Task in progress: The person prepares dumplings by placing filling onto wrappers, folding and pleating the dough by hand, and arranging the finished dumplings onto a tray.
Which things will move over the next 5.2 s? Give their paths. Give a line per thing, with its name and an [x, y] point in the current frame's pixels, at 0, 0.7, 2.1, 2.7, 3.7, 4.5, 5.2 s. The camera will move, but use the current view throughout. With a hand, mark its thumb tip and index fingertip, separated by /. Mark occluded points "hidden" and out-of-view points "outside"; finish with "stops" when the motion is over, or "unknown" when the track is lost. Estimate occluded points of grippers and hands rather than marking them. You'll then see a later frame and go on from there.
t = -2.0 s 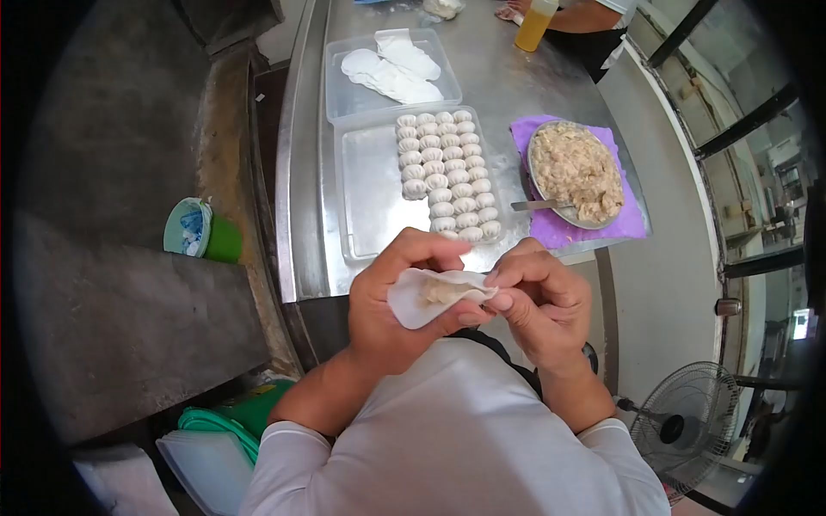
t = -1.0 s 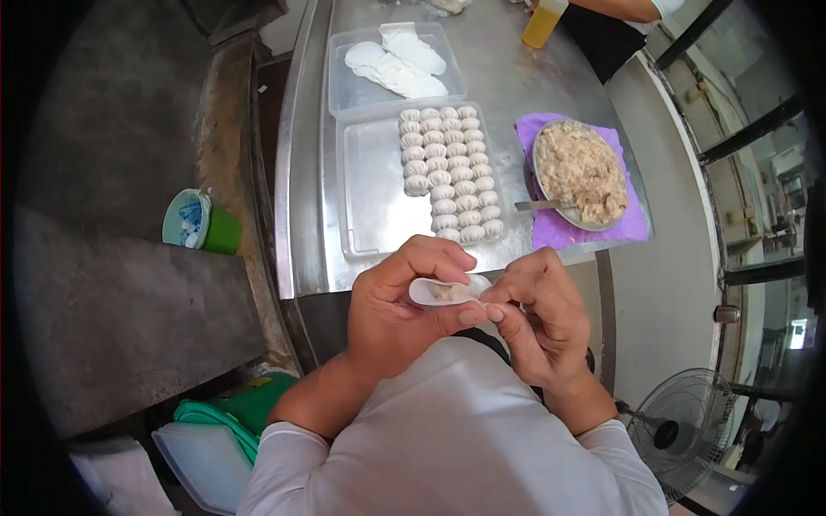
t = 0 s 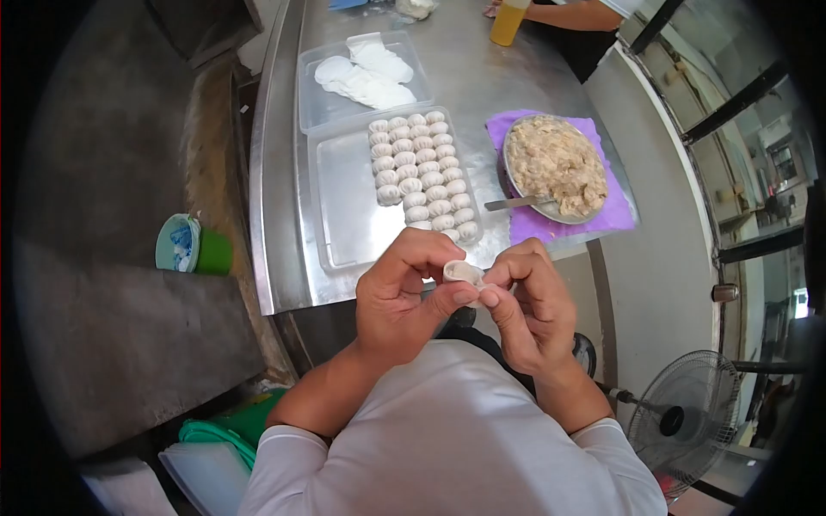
white pleated dumpling: [465, 275] [605, 205] [602, 209] [566, 213] [611, 258] [601, 231] [498, 212]
flat metal spatula: [515, 203] [515, 203] [547, 188] [520, 204] stops
left hand: [468, 291]/[462, 256] [609, 219]/[606, 203] [574, 173]/[565, 161] [565, 201]/[567, 191] [530, 273]/[541, 230] [567, 241]/[557, 234] [511, 213]/[506, 192]
right hand: [481, 291]/[487, 277] [619, 212]/[620, 205] [609, 201]/[608, 200] [582, 228]/[583, 208] [636, 245]/[618, 254] [616, 217]/[607, 231] [514, 189]/[515, 209]

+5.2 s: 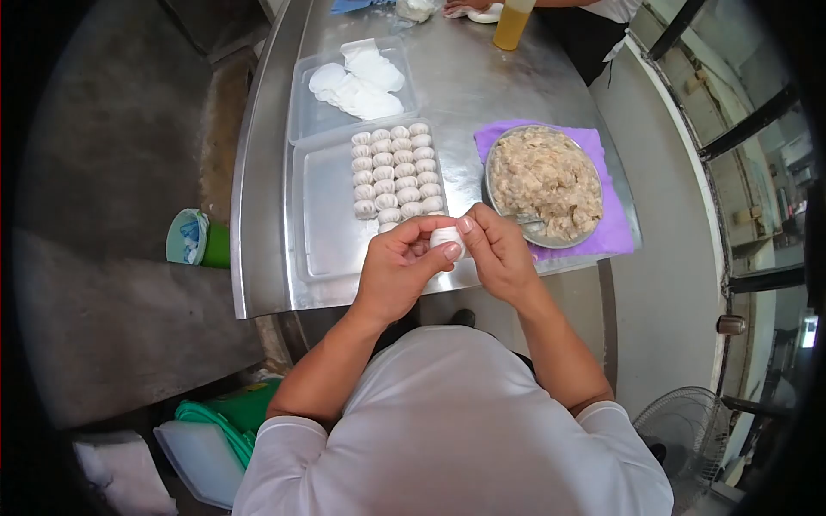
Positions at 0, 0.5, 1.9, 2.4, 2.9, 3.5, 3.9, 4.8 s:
white pleated dumpling: [447, 243] [392, 237] [366, 221] stops
large stack of white wrappers: [354, 94] [354, 94] [354, 94] [354, 94] [355, 97] [369, 92] stops
small stack of white wrappers: [374, 67] [374, 67] [374, 67] [374, 67] [374, 67] [374, 67] [374, 60] [375, 46]
left hand: [455, 247]/[456, 222] [396, 238]/[398, 216] [367, 231]/[360, 210] [362, 232]/[337, 201] [331, 88]/[330, 95] [361, 91]/[344, 101] [361, 86]/[358, 86] [352, 84]/[355, 79]
right hand: [461, 221]/[467, 240] [402, 213]/[413, 232] [423, 213]/[427, 221] [426, 203]/[431, 210] [419, 161]/[424, 169] [394, 64]/[403, 64] [393, 64]/[398, 62] [376, 27]/[377, 27]

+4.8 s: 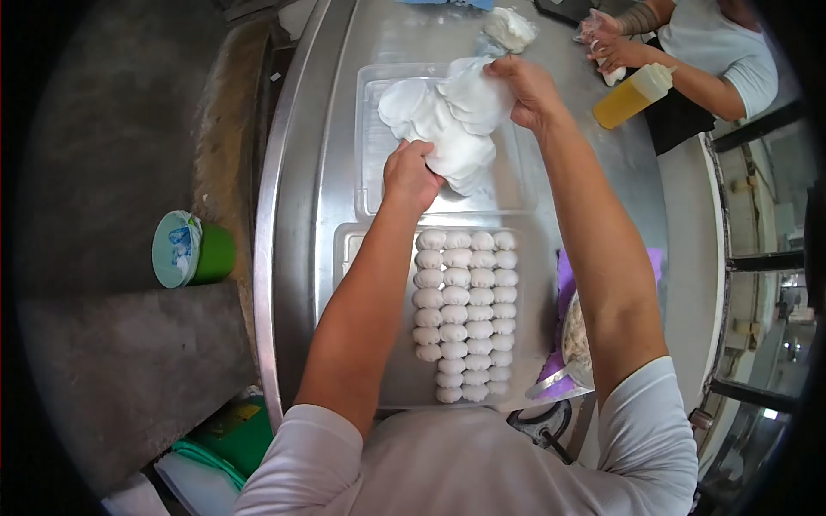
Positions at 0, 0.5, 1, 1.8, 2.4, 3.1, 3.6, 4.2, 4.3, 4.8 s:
large stack of white wrappers: [441, 139] [441, 151] [438, 157] [428, 156] [349, 302] [504, 394] [485, 331] [477, 325] stops
small stack of white wrappers: [475, 94] [482, 124] [476, 123] [546, 63] [489, 308] hidden hidden hidden hidden hidden
left hand: [429, 142]/[430, 129] [418, 145]/[426, 125] [409, 133]/[429, 126] [403, 133]/[420, 123] [289, 282]/[317, 224] [504, 426]/[516, 375] [420, 388]/[406, 370] [404, 385]/[404, 370] [402, 384]/[402, 370] [394, 386]/[395, 372]
right hand: [486, 67]/[484, 65] [496, 122]/[498, 107] [478, 168]/[473, 130] [576, 47]/[564, 43] [530, 348]/[526, 328] [551, 319]/[536, 301] [517, 287]/[521, 272] [475, 311]/[485, 303] [478, 307]/[485, 300] [484, 304]/[498, 306]

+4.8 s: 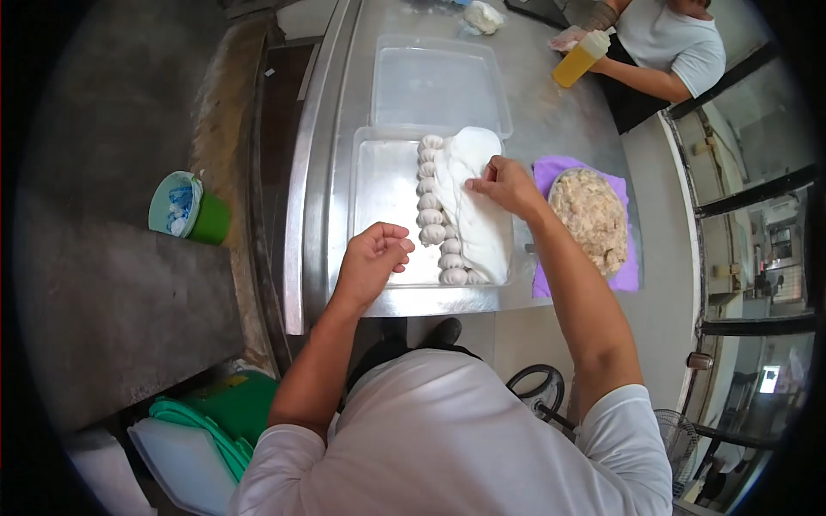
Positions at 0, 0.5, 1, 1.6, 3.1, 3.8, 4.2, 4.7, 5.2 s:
dumpling wrapper / white pleated dumpling: hidden [504, 185] [542, 216] [587, 292] [595, 299] [603, 291] [600, 298] [603, 300] [596, 302]
flat metal spatula: [532, 248] [532, 248] [555, 251] [581, 255] [597, 263] [595, 279] [617, 288] [620, 300] [611, 267]
left hand: [408, 242]/[408, 235] [408, 243]/[409, 236] [519, 202]/[522, 197] [576, 264]/[583, 247] [579, 257]/[586, 257] [570, 280]/[584, 275] [591, 292]/[603, 283] [593, 294]/[604, 290] [587, 266]/[595, 265]
right hand: [478, 183]/[489, 184] [509, 179]/[508, 175] [568, 206]/[562, 192] [609, 283]/[589, 270] [615, 293]/[600, 283] [623, 288]/[608, 274] [623, 291]/[605, 280] [625, 295]/[606, 285] [617, 296]/[601, 288]

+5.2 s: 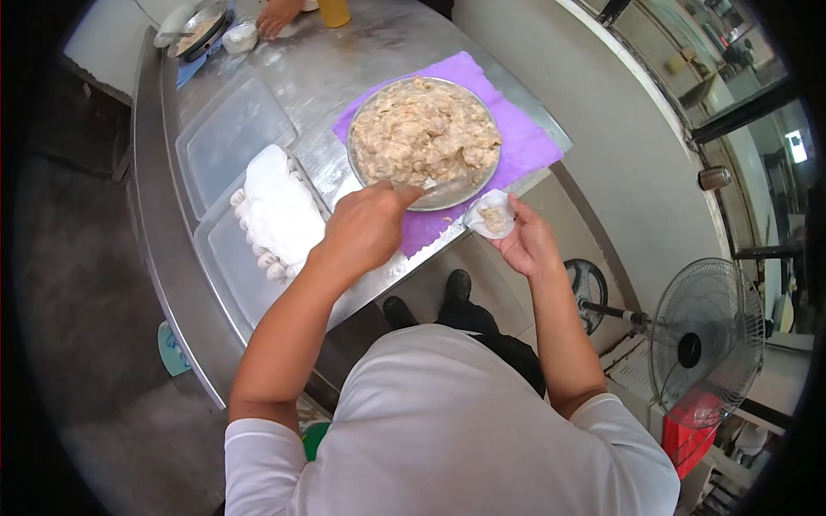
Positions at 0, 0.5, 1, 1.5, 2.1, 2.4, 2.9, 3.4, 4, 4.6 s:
dumpling wrapper / white pleated dumpling: [490, 215] [484, 212] [481, 213] [482, 213] [478, 208] [480, 211] [439, 210] [386, 266] [267, 432] [256, 454]
flat metal spatula: [430, 188] [413, 204] [422, 208] [433, 220] [447, 229] [432, 219] [359, 225] stops
left hand: [396, 211]/[418, 196] [379, 223]/[398, 206] [371, 231]/[396, 214] [383, 252]/[414, 228] [383, 252]/[416, 231] [372, 255]/[405, 225] [417, 206]/[424, 203] [381, 295]/[379, 251] [312, 448]/[262, 411] [289, 464]/[248, 436]
right hand: [512, 192]/[488, 195] [505, 190]/[481, 190] [504, 191]/[478, 190] [510, 191]/[480, 190] [509, 183]/[477, 183] [499, 191]/[475, 188] [449, 220]/[433, 196] [409, 289]/[382, 242] [304, 442]/[265, 384] [283, 457]/[266, 443]

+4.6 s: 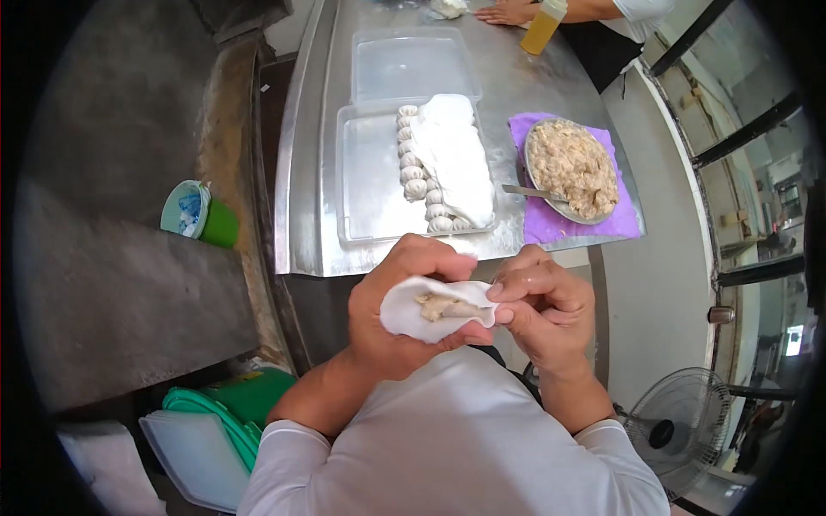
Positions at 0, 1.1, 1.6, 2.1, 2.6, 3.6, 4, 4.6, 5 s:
dumpling wrapper / white pleated dumpling: [438, 308] [467, 315] [468, 308] [462, 303] [499, 289] [504, 222] [454, 217] [423, 176] [384, 189]
left hand: [488, 329]/[478, 270] [485, 351]/[473, 303] [487, 343]/[474, 292] [470, 333]/[453, 289] [497, 301]/[484, 265] [510, 234]/[500, 199] [461, 231]/[456, 193] [429, 182]/[424, 158] [392, 196]/[384, 176]
right hand: [493, 315]/[499, 284] [485, 331]/[492, 310] [489, 324]/[494, 303] [475, 316]/[481, 294] [509, 290]/[514, 272] [518, 201]/[519, 228] [472, 191]/[467, 220] [436, 157]/[446, 177] [422, 186]/[423, 139]

